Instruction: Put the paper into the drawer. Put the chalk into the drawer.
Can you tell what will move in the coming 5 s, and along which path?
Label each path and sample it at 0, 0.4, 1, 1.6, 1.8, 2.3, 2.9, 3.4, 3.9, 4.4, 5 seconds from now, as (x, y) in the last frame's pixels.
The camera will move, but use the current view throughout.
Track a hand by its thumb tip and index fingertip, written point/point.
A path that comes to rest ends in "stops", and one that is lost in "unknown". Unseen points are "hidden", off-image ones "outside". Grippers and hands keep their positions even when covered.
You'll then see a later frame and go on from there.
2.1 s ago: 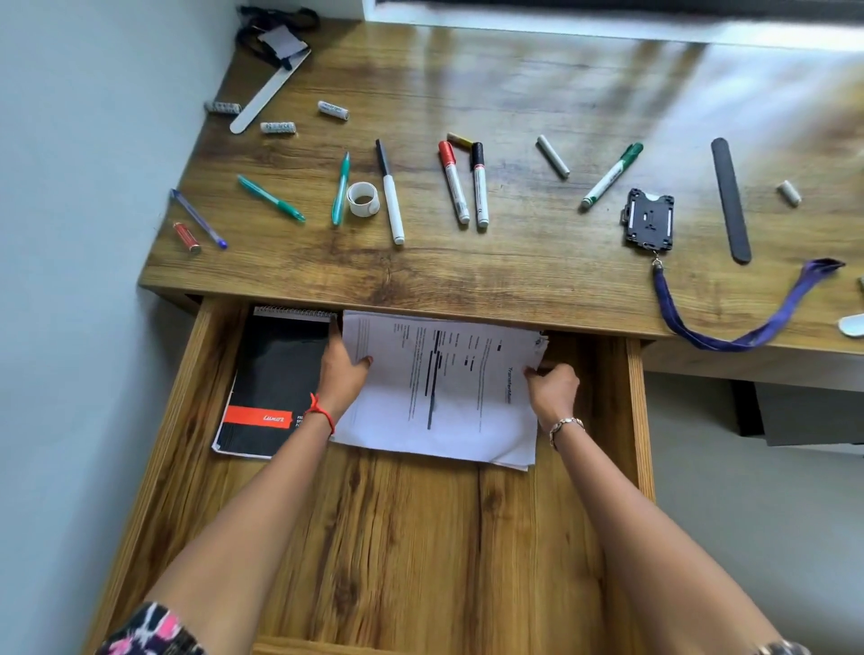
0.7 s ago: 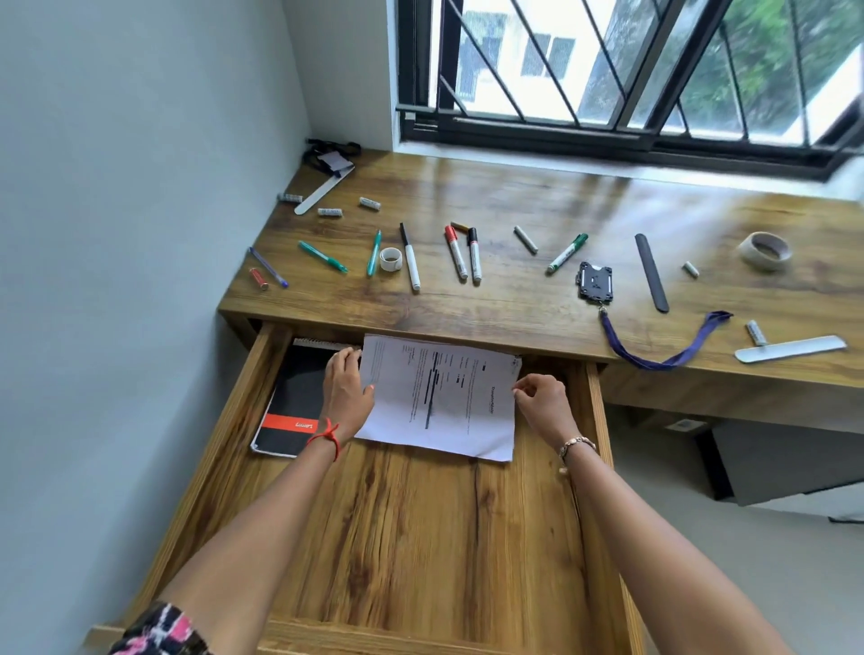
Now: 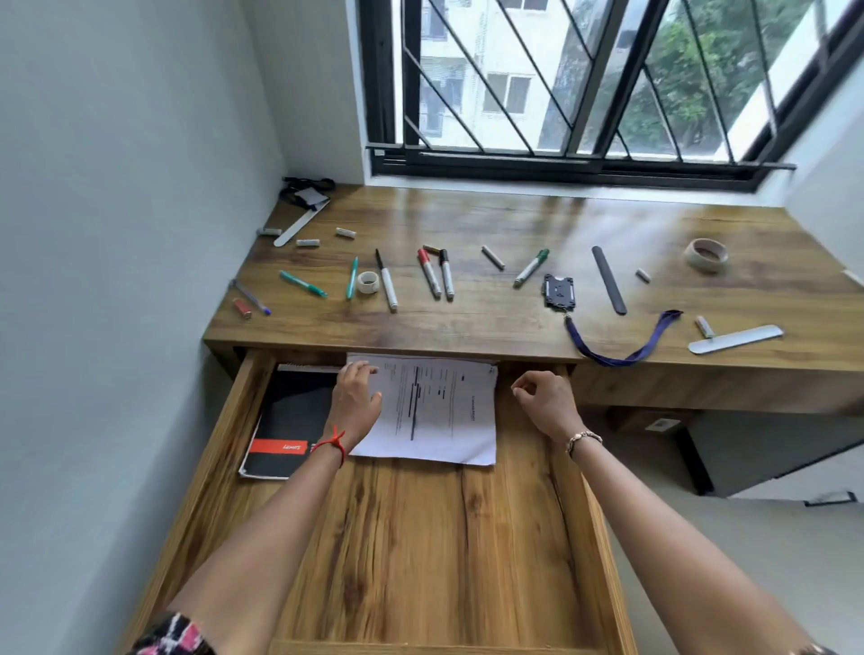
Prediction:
long white chalk stick: (855, 278) (855, 278) (855, 278) (855, 278) (855, 278) (855, 278) (855, 278) (855, 278) (855, 278) (834, 261) (809, 241)
left hand: (375, 392)/(374, 369) (474, 382)/(477, 365) (592, 382)/(592, 367) (611, 355)/(609, 338) (620, 347)/(621, 333) (674, 324)/(673, 313) (716, 338)/(706, 317) (723, 339)/(702, 312) (710, 303)/(697, 282) (706, 290)/(692, 273) (691, 283)/(678, 268)
right hand: (518, 387)/(515, 389) (609, 395)/(604, 398) (716, 388)/(710, 394) (728, 357)/(722, 360) (741, 360)/(734, 363) (774, 339)/(769, 340) (778, 320)/(772, 324) (787, 307)/(781, 311) (808, 295)/(804, 300) (851, 278)/(860, 274) (817, 248)/(816, 244)

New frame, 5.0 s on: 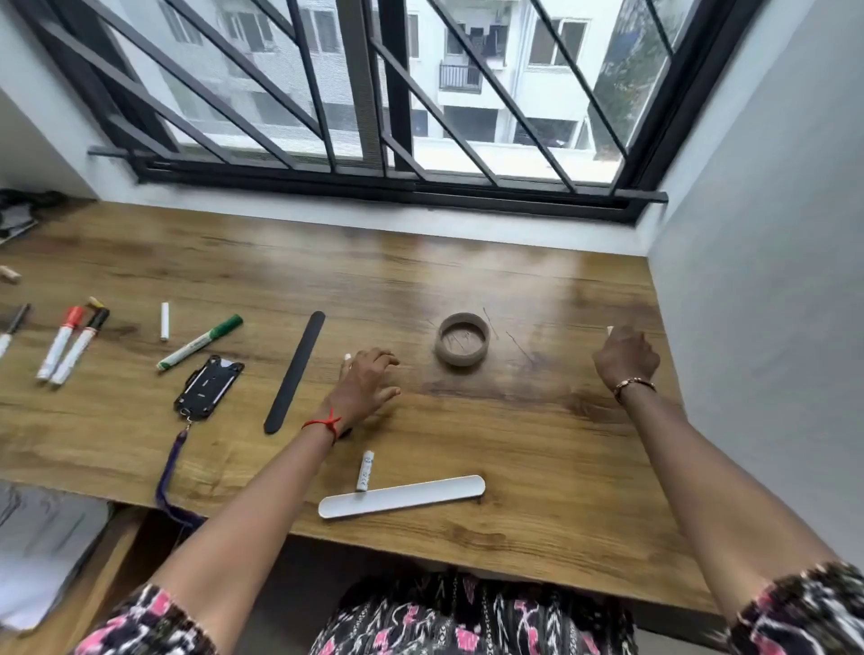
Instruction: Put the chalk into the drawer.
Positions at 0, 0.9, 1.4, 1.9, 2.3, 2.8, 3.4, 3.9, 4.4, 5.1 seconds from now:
long white chalk stick: (610, 331) (354, 326) (251, 345) (254, 327) (250, 314) (226, 355) (175, 504) outside outside outside
short white chalk piece: (347, 359) (323, 344) (247, 338) hidden hidden hidden hidden hidden hidden hidden
long white chalk stick: (165, 320) (165, 320) (165, 320) (163, 314) (194, 314) (224, 361) (165, 499) (68, 629) outside outside
left hand: (400, 387)/(397, 360) (325, 352)/(319, 315) (230, 345)/(225, 315) (166, 322)/(156, 326) (180, 320)/(187, 316) (217, 363)/(225, 362) (161, 508)/(167, 506) (53, 654)/(82, 626) outside outside
right hand: (614, 345)/(624, 335) (360, 325)/(356, 307) (241, 341)/(238, 339) (249, 328)/(247, 327) (248, 314)/(247, 313) (217, 357)/(223, 356) (160, 495)/(184, 482) (59, 635)/(80, 614) outside outside

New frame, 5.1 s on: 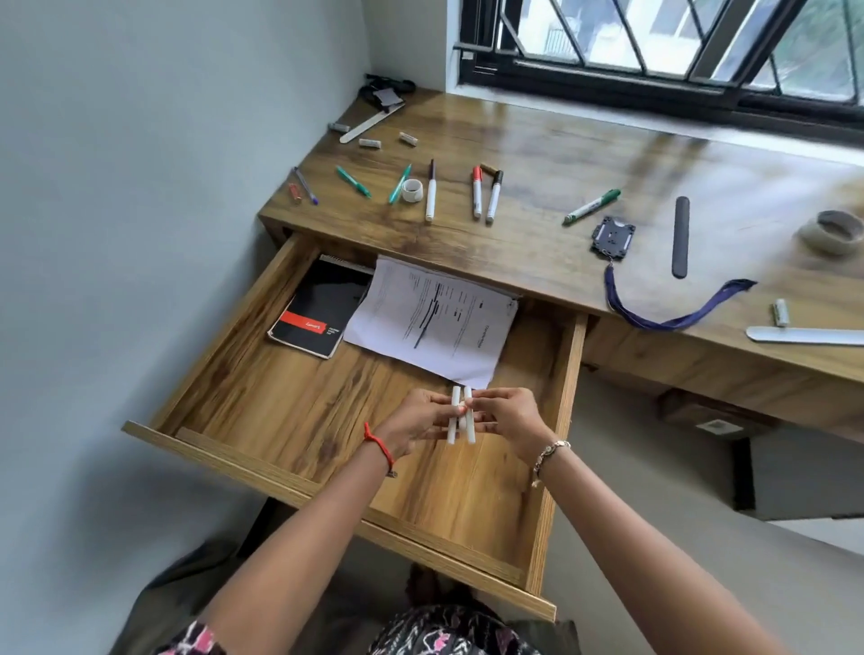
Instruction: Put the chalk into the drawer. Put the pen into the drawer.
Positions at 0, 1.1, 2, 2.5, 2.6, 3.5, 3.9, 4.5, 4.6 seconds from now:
stack of printed white paper: (435, 320) (435, 320) (435, 320) (427, 321) (428, 322) (436, 334) (434, 334) (420, 334) (420, 334)
long white chalk stick: (470, 415) (308, 393) (281, 393) stops
long white chalk stick: (454, 415) (296, 387) hidden hidden hidden hidden hidden hidden hidden
left hand: (467, 411)/(468, 409) (307, 393)/(311, 391) (293, 369)/(298, 345) (382, 304)/(374, 284) (383, 304)/(377, 282) (382, 317)/(382, 296) (382, 315)/(380, 295) (374, 291)/(368, 263) (365, 284)/(363, 259)
right hand: (469, 406)/(469, 401) (308, 391)/(310, 386) (324, 364)/(331, 362) (486, 332)/(515, 334) (485, 329)/(504, 331) (499, 338)/(505, 339) (500, 337)/(508, 342) (484, 313)/(486, 295) (472, 307)/(470, 290)

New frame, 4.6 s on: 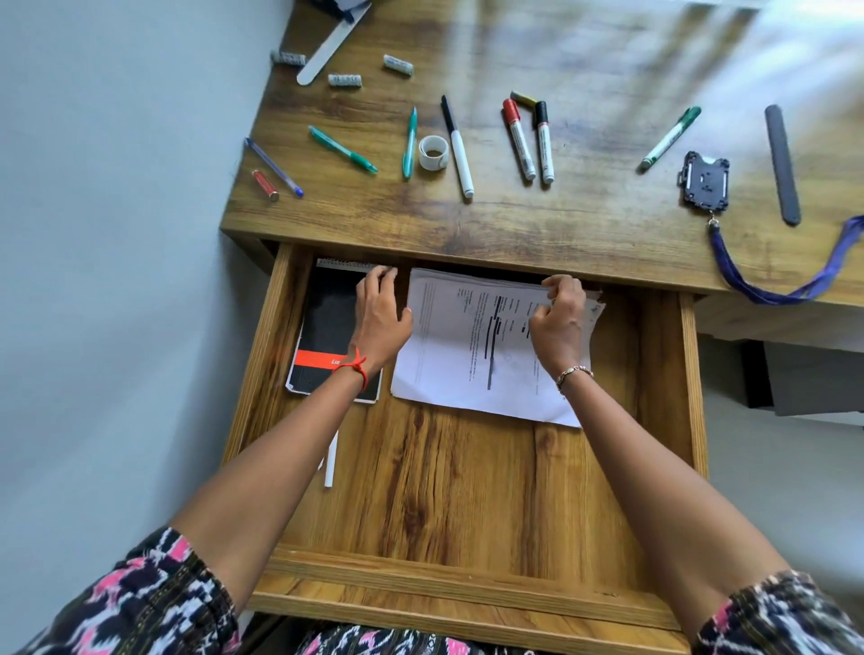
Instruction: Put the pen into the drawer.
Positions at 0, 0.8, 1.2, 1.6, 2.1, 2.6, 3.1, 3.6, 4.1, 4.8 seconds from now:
teal pen: (409, 143) (409, 143) (409, 143) (409, 143) (409, 143) (402, 128) (335, 118) (295, 116) (305, 115) (432, 436)
teal pen with green grip: (343, 150) (343, 150) (343, 150) (343, 150) (343, 150) (343, 150) (328, 140) (289, 121) (296, 112) (431, 446)
blue ballpoint pen: (274, 167) (274, 167) (274, 167) (274, 167) (274, 167) (274, 167) (274, 167) (274, 167) (293, 137) (402, 441)
left hand: (406, 305)/(393, 268) (331, 286)/(320, 240) (352, 248)/(339, 203) (365, 220)/(343, 184) (371, 225)/(341, 184) (371, 224)/(341, 182) (372, 224)/(340, 182) (367, 228)/(338, 181) (367, 230)/(343, 185) (409, 443)/(411, 443)
right hand: (556, 311)/(546, 287) (462, 296)/(446, 281) (453, 260)/(439, 250) (425, 183)/(429, 177) (400, 136)/(405, 120) (410, 143)/(407, 147) (341, 144)/(346, 130) (292, 151)/(303, 145) (289, 144)/(308, 142) (425, 452)/(419, 448)

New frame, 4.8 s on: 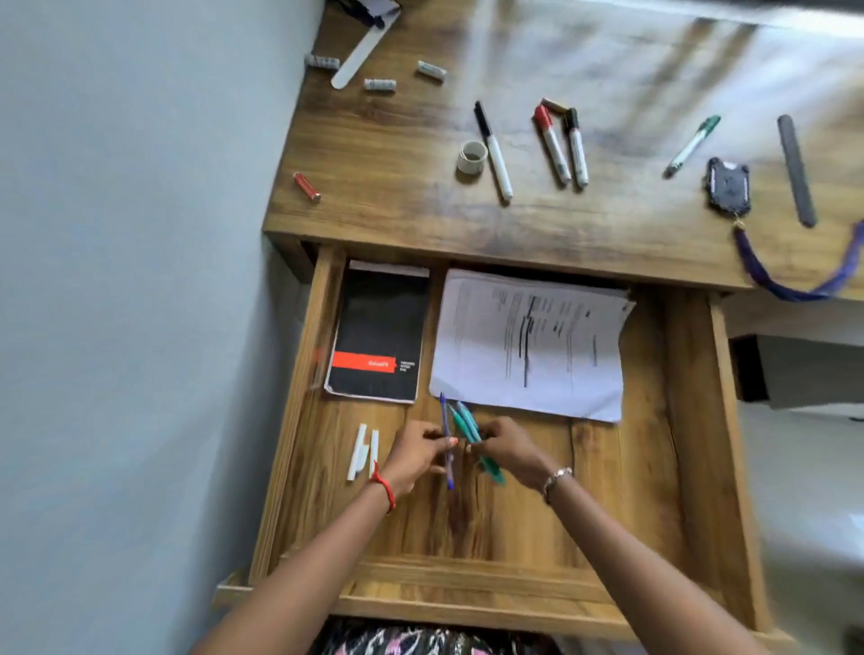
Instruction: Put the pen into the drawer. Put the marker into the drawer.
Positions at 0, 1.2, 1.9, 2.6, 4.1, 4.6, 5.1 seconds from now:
teal pen: (475, 435) (454, 480) (445, 476) (446, 478) (443, 464) stops
teal pen with green grip: (475, 444) (464, 488) (461, 481) (462, 478) (457, 464) stops
blue ballpoint pen: (447, 440) (451, 467) (453, 473) (455, 471) (449, 458) stops
slim white marker with black cap: (493, 153) (493, 153) (493, 153) (493, 153) (493, 153) (492, 152) (509, 103)
left hand: (453, 442)/(456, 442) (439, 472)/(443, 465) (447, 492)/(444, 454) (452, 462)/(445, 428) (465, 219)/(433, 173) stops
right hand: (470, 450)/(464, 447) (450, 479)/(459, 467) (457, 482)/(466, 453) (468, 469)/(476, 447) (523, 170)/(529, 156) (494, 172)/(511, 159) (516, 147)/(519, 135)

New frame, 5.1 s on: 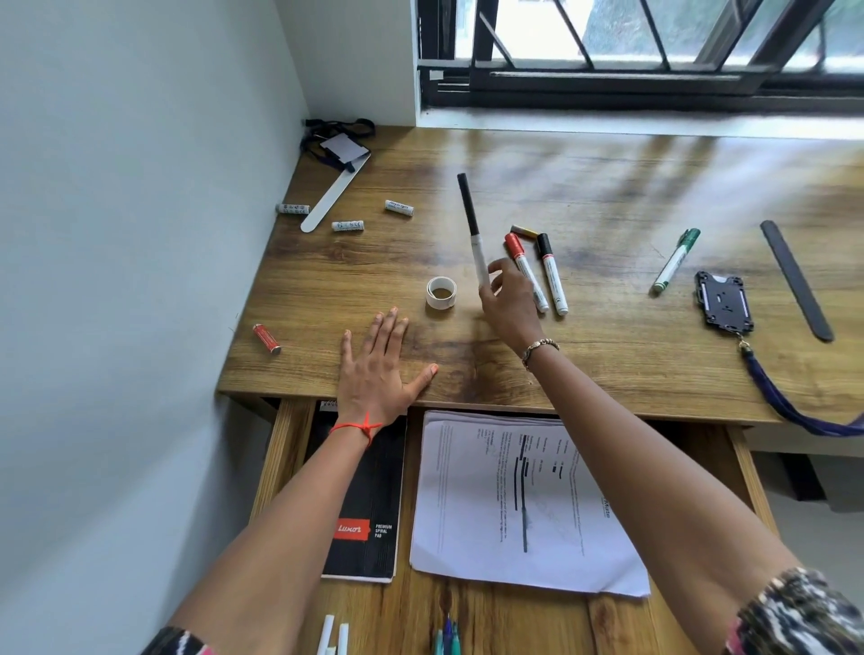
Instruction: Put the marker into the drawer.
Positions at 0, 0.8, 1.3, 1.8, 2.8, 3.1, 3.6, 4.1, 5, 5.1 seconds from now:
slim white marker with black cap: (475, 239) (474, 320) (489, 315) (512, 314) (532, 360) (537, 450) outside outside outside outside
red-capped marker: (527, 273) (527, 273) (520, 277) (519, 306) (536, 349) (547, 437) outside outside outside outside
thick black-capped marker: (552, 274) (552, 274) (545, 267) (543, 302) (551, 346) (562, 436) outside outside outside outside
green-capped marker: (675, 261) (675, 261) (675, 261) (675, 261) (548, 333) (566, 417) outside outside outside outside
wooden desk drawer: (508, 585) (508, 585) (508, 585) (508, 585) (508, 585) (508, 585) (508, 585) (508, 585) (508, 585) (503, 607)
left hand: (434, 364)/(403, 315) (482, 299)/(483, 302) (493, 291)/(495, 295) (552, 310)/(547, 315) (553, 348)/(549, 341) (568, 441)/(564, 429) outside outside outside outside
right hand: (486, 283)/(489, 270) (510, 308)/(509, 300) (533, 302)/(548, 285) (544, 340)/(550, 336) (577, 378)/(565, 344) (571, 438)/(574, 442) outside outside outside outside

